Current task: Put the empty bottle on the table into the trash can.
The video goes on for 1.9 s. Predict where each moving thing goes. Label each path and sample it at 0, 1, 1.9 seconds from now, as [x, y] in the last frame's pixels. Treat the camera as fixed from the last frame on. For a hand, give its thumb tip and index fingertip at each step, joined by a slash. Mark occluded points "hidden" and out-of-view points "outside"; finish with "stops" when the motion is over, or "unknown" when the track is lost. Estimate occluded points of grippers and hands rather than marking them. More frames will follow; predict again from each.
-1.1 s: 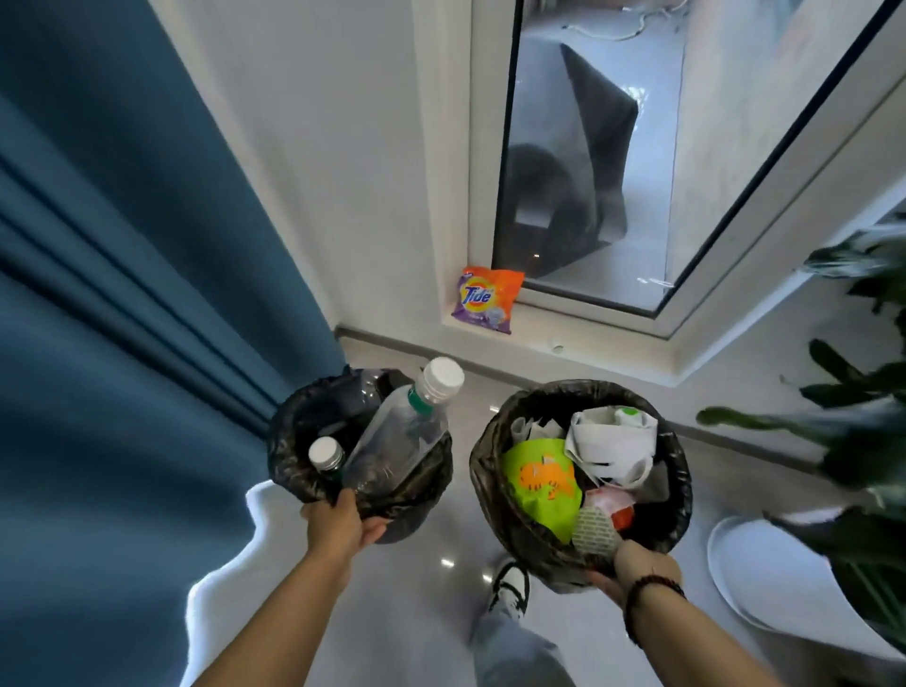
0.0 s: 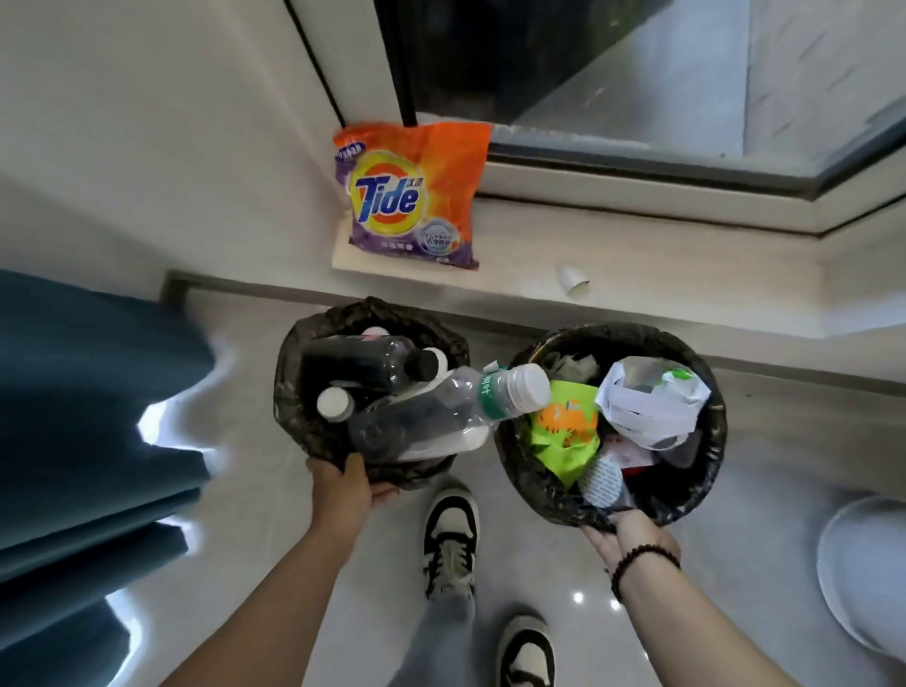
black-lined trash can with bottles: [372, 392] [399, 368] [395, 369]
black-lined trash can with wrappers: [612, 422] [598, 392] [598, 392]
large clear plastic bottle with green label: [439, 415] [458, 389] [459, 387]
left hand: [354, 457]/[343, 435] [396, 435]/[395, 422] [384, 397]/[359, 340]
right hand: [602, 527]/[607, 517] [506, 380]/[535, 338] [499, 386]/[521, 326]

